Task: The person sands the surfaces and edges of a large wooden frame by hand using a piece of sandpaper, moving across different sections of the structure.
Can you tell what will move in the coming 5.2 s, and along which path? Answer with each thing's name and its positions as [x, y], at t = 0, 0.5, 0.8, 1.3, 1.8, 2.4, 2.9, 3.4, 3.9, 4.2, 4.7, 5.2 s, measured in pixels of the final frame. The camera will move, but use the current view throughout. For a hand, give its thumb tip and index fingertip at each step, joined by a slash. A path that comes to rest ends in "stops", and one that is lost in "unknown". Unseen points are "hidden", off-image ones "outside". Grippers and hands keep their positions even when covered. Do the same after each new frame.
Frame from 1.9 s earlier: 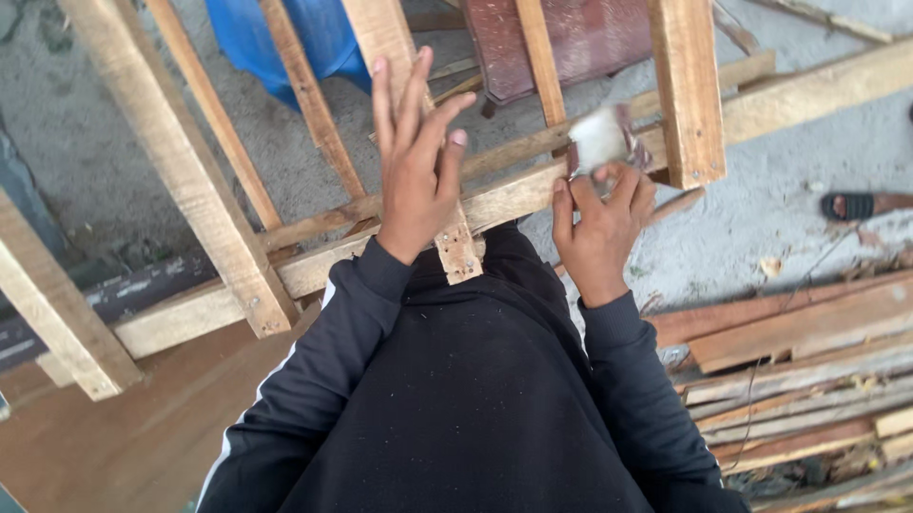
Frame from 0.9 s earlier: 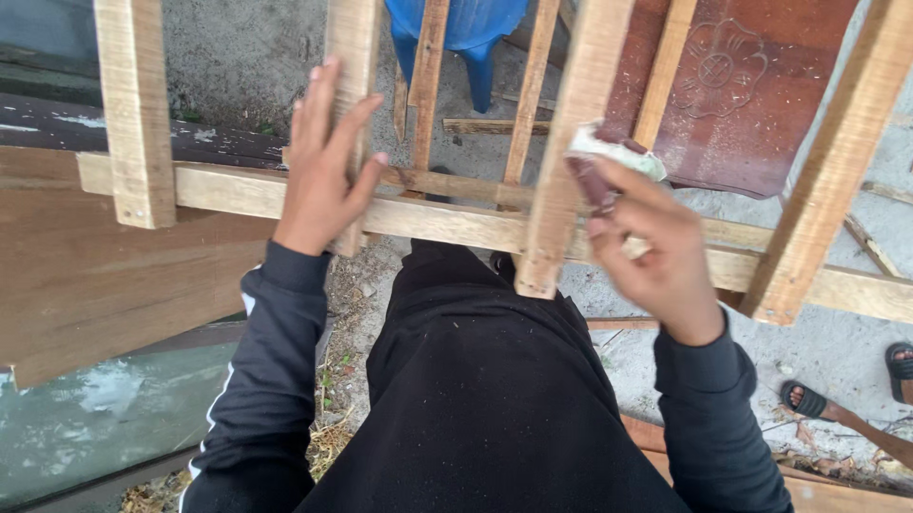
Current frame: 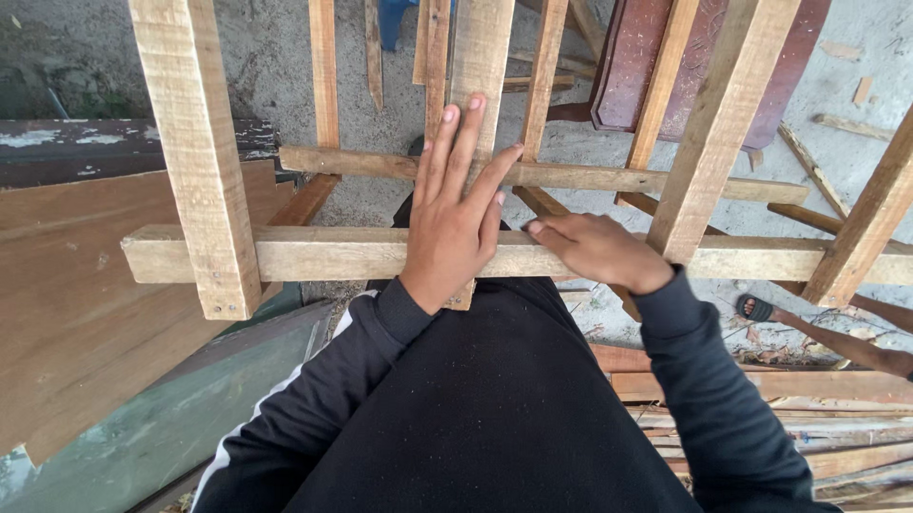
dark red sandpaper with white backing: [634, 226] [566, 225] [565, 225] [563, 224] [591, 230] [615, 245] [616, 246] [577, 288] [555, 280] [570, 283] [545, 285] [523, 285]
left hand: [491, 185]/[517, 141] [493, 192]/[517, 152] [502, 194]/[524, 159] [445, 269]/[472, 245] [472, 273]/[504, 245] [494, 252]/[514, 224] [492, 251]/[513, 227] [498, 251]/[515, 230] [499, 247]/[522, 223] [500, 248]/[524, 224] [506, 252]/[524, 224] [313, 201]/[316, 179]
right hand: [527, 226]/[526, 226] [498, 314]/[488, 233] [524, 323]/[523, 228] [481, 311]/[491, 232] [514, 246]/[515, 230] [566, 267]/[579, 236] [574, 264]/[580, 258] [577, 287]/[573, 273] [550, 283]/[540, 276] [571, 284]/[562, 275] [539, 287]/[526, 281] [497, 293]/[492, 294]

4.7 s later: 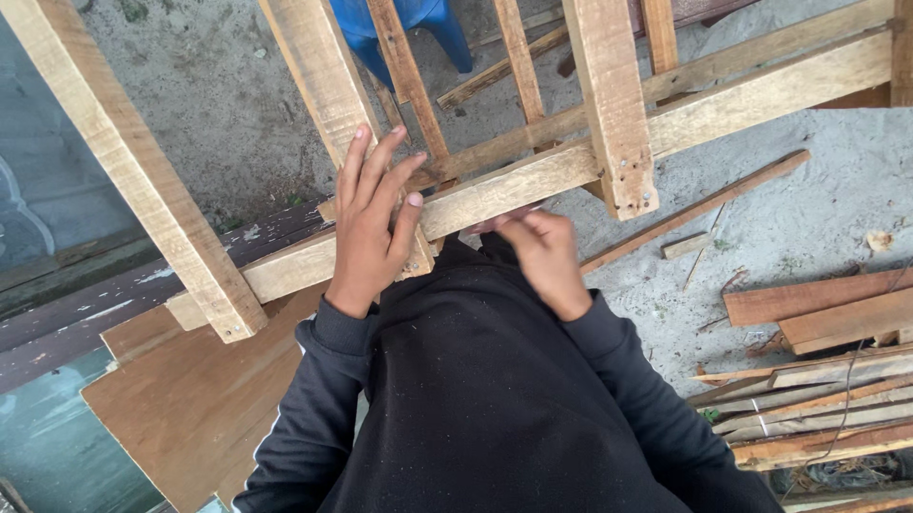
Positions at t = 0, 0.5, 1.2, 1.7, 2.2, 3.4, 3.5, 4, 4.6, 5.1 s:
dark red sandpaper with white backing: [502, 219] [469, 226] [398, 174] [338, 190] [339, 206] [293, 251] [298, 250] [280, 254] hidden hidden
left hand: [416, 196]/[424, 163] [225, 215]/[226, 197] [190, 213]/[184, 183] [184, 216]/[178, 185] [185, 216]/[179, 187] [187, 215]/[178, 187] [187, 215]/[177, 188] [172, 225]/[154, 197] [181, 239]/[184, 208] [185, 245]/[186, 249]
right hand: [496, 223]/[479, 223] [445, 243]/[445, 247] [393, 199]/[412, 209] [346, 225]/[356, 213] [343, 207]/[344, 191] [281, 252]/[314, 243] [280, 274]/[305, 234] [268, 267]/[296, 259] [271, 250]/[316, 251] [269, 250]/[300, 234]

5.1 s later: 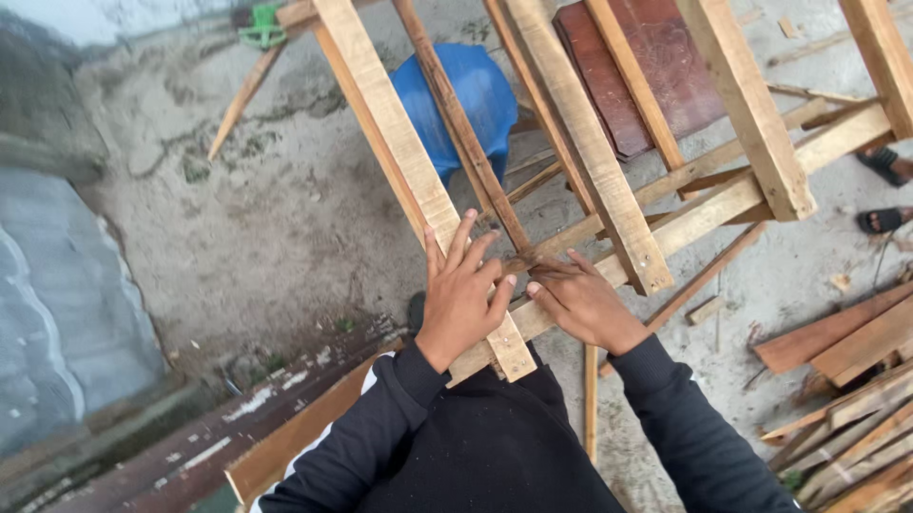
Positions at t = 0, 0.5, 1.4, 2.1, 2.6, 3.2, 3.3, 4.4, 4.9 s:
dark red sandpaper with white backing: hidden hidden hidden [511, 291] [472, 231] [439, 170] [415, 131] [413, 125] [365, 8]
left hand: [511, 276]/[494, 286] [513, 279]/[496, 283] [509, 257]/[481, 256] [503, 254]/[492, 253] [485, 198]/[488, 197] [400, 96]/[409, 98] [401, 75]/[410, 76] outside outside
right hand: [539, 288]/[541, 279] [548, 286]/[550, 275] [528, 295]/[534, 297] [507, 303]/[524, 288] [450, 244]/[497, 216] [413, 162]/[467, 162] [403, 134]/[449, 130] [403, 123]/[419, 125] [361, 3]/[390, 31]

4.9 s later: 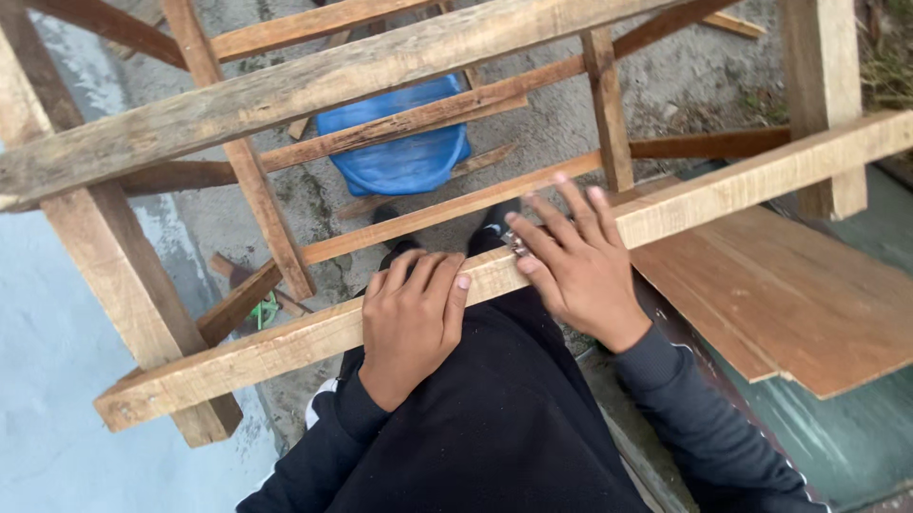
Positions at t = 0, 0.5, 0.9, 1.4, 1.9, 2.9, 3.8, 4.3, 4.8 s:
dark red sandpaper with white backing: [516, 242] [501, 255] hidden hidden hidden hidden hidden [178, 350] hidden
left hand: [463, 277]/[459, 256] [441, 293]/[439, 261] [339, 285]/[334, 292] [231, 345]/[232, 339] [177, 357]/[181, 351] [123, 385]/[144, 362] [53, 278]/[76, 243] [70, 191]/[136, 178] [20, 107]/[83, 95]
right hand: [532, 249]/[532, 216] [506, 264]/[502, 228] [413, 302]/[404, 254] [352, 341]/[350, 282] [244, 367]/[282, 327] [225, 354]/[272, 330] [128, 355]/[184, 350] [146, 340]/[186, 340] [104, 262]/[145, 270]

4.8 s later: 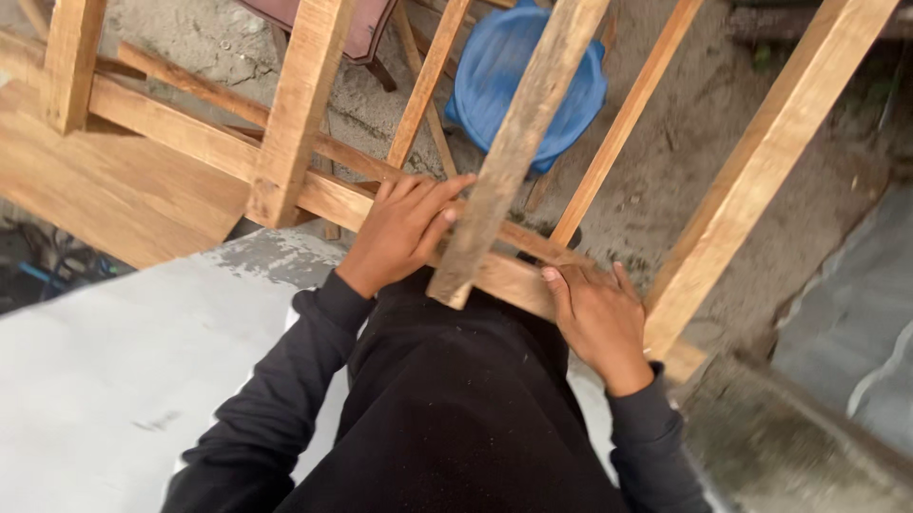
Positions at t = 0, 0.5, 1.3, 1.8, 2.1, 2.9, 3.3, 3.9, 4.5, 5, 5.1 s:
dark red sandpaper with white backing: hidden hidden [549, 267] hidden hidden [522, 176] [381, 188] [371, 183] stops
left hand: [453, 214]/[466, 180] [447, 208]/[437, 209] [447, 197]/[436, 202] [447, 193]/[439, 197] [447, 191]/[441, 193] [304, 135]/[312, 127] [307, 115]/[304, 65] [306, 113]/[317, 67] stops
right hand: [553, 272]/[561, 271] [538, 245]/[537, 264] [529, 285]/[552, 267] [501, 300]/[527, 242] [483, 305]/[487, 245] [524, 194]/[513, 176] [360, 198]/[388, 190] [340, 168]/[355, 166] [327, 206]/[371, 170] [348, 197]/[385, 180] [348, 186]/[378, 175]

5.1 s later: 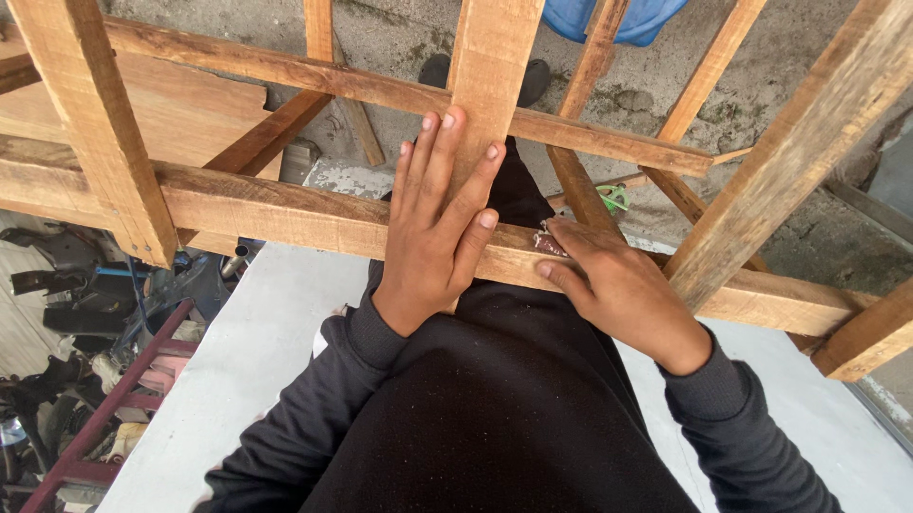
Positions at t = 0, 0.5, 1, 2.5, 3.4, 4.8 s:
dark red sandpaper with white backing: [551, 241] [527, 223] [536, 231] [528, 240] [515, 233] [307, 201]
left hand: [490, 207]/[498, 146] [487, 207]/[495, 146] [487, 207]/[495, 147] [472, 251]/[484, 201] [195, 142]/[180, 93] [116, 135]/[107, 95]
right hand: [543, 268]/[553, 223] [542, 253]/[530, 228] [555, 271]/[535, 245] [540, 275]/[523, 244] [516, 250]/[521, 234] [287, 211]/[309, 182]

